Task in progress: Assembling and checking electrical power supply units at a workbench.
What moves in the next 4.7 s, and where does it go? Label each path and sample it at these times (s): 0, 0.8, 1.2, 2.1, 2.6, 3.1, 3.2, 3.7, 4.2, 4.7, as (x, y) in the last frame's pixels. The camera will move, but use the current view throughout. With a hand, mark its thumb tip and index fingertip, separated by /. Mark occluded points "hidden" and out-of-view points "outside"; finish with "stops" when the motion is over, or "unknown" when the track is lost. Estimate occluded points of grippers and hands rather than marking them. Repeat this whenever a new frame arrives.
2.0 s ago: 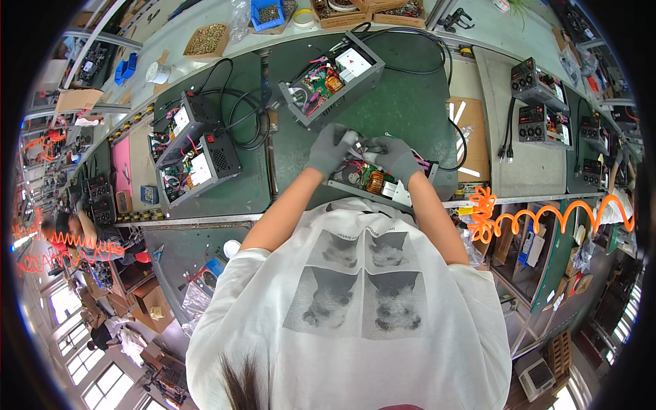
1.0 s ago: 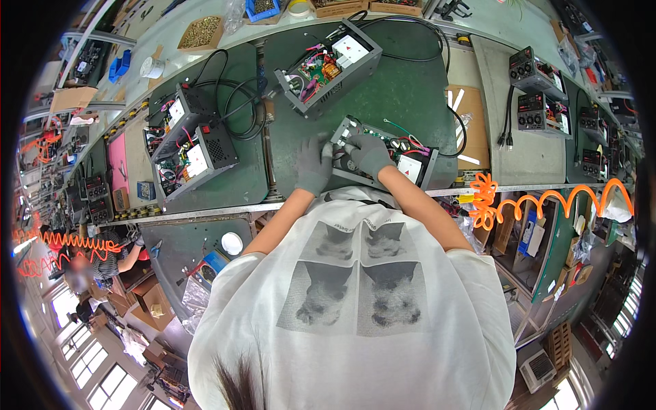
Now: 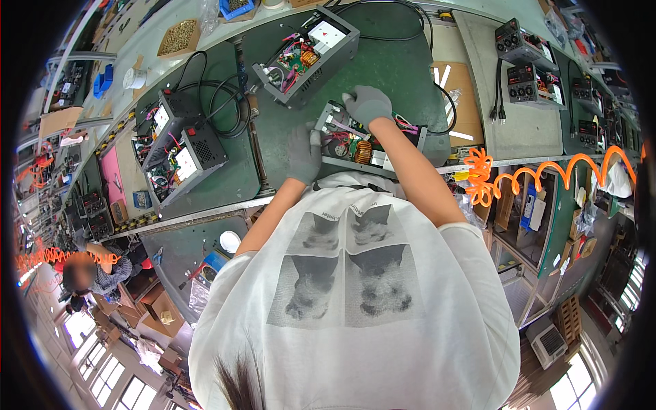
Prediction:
left hand: (317, 134)/(313, 125) (338, 126)/(343, 115) (340, 125)/(340, 118) (328, 120)/(325, 102) stops
right hand: (345, 101)/(352, 103) (354, 99)/(355, 92) (368, 129)/(365, 123) (356, 115)/(348, 115) (356, 114)/(349, 112) (351, 113)/(348, 112) (351, 114)/(348, 112) (354, 113)/(350, 113) (353, 112)/(358, 105) (349, 114)/(357, 110)

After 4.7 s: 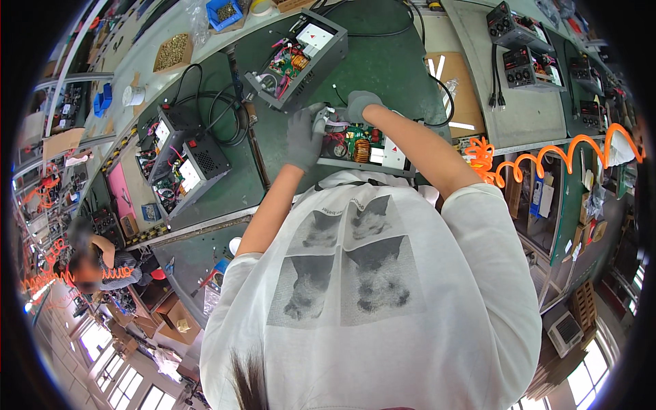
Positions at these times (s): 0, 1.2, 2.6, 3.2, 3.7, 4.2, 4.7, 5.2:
open grey power supply unit: (297, 60) (297, 60) (297, 60) (297, 60) (297, 60) (295, 65) (321, 67) (317, 68)
right hand: (345, 114)/(352, 109) (338, 114)/(340, 112) (403, 81)/(406, 74) (416, 123)/(418, 115) (408, 116)/(416, 101) (315, 20)/(325, 15) (362, 51)/(368, 45) (352, 41)/(344, 21)

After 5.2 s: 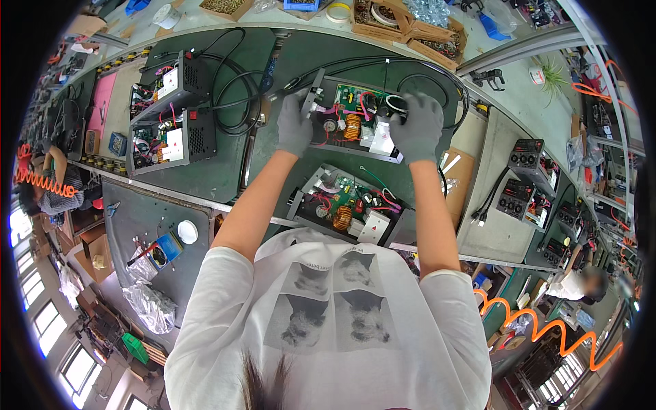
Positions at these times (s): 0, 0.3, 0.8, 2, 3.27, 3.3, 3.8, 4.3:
right hand: (402, 112)/(411, 91) (396, 110)/(392, 90) (410, 98)/(414, 98) (401, 97)/(409, 97) (386, 90)/(389, 86) (387, 91)/(391, 87) (396, 100)/(394, 97) (396, 101)/(393, 97)

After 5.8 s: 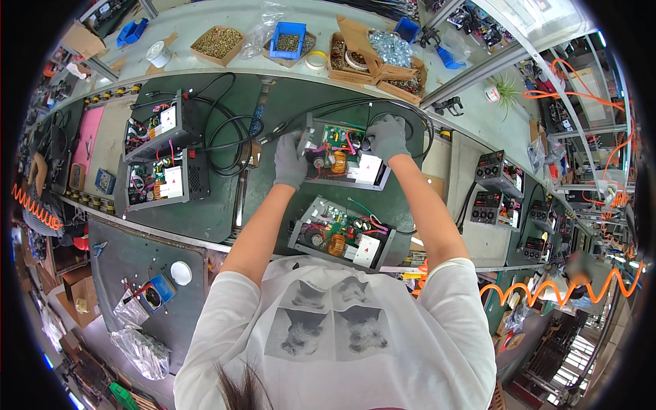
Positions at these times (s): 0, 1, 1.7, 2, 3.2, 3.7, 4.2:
right hand: (374, 139)/(369, 137) (369, 133)/(369, 122) (373, 138)/(373, 134) (373, 140)/(373, 135) (377, 133)/(380, 125) stops

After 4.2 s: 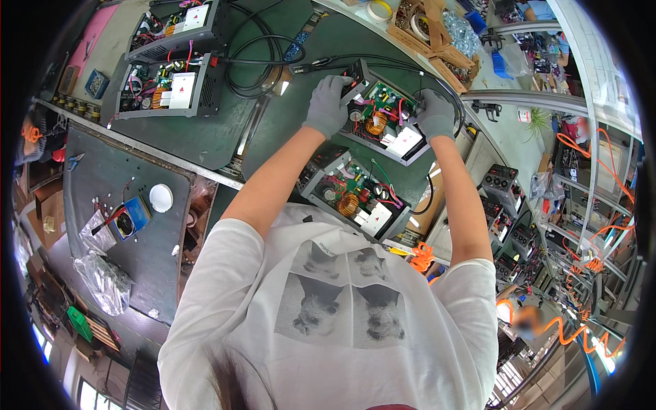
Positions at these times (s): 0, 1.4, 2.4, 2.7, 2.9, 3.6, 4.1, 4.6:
right hand: (422, 108)/(422, 98) (425, 108)/(428, 102) (421, 107)/(424, 104) (422, 107)/(425, 104) (424, 107)/(427, 106) (425, 116)/(431, 117) (423, 119)/(431, 117) (423, 117)/(427, 105)

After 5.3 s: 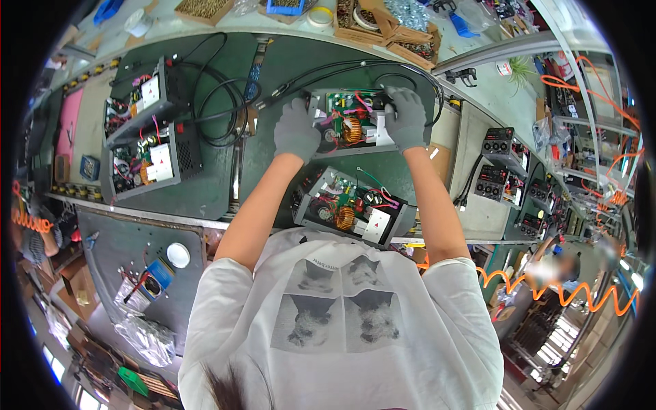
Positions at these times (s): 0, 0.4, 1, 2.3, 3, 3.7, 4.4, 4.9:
left hand: (307, 126)/(299, 106) (306, 122)/(292, 100) (324, 99)/(335, 92) (368, 95)/(369, 88) (375, 93)/(373, 90) (384, 108)/(384, 100) (368, 102)/(369, 96) (375, 96)/(373, 90)
right hand: (388, 103)/(387, 91) (358, 107)/(356, 95) (355, 111)/(350, 100) (393, 102)/(396, 101) (395, 103)/(397, 102) (395, 103)/(397, 102) (394, 104)/(397, 103) (385, 105)/(393, 103)

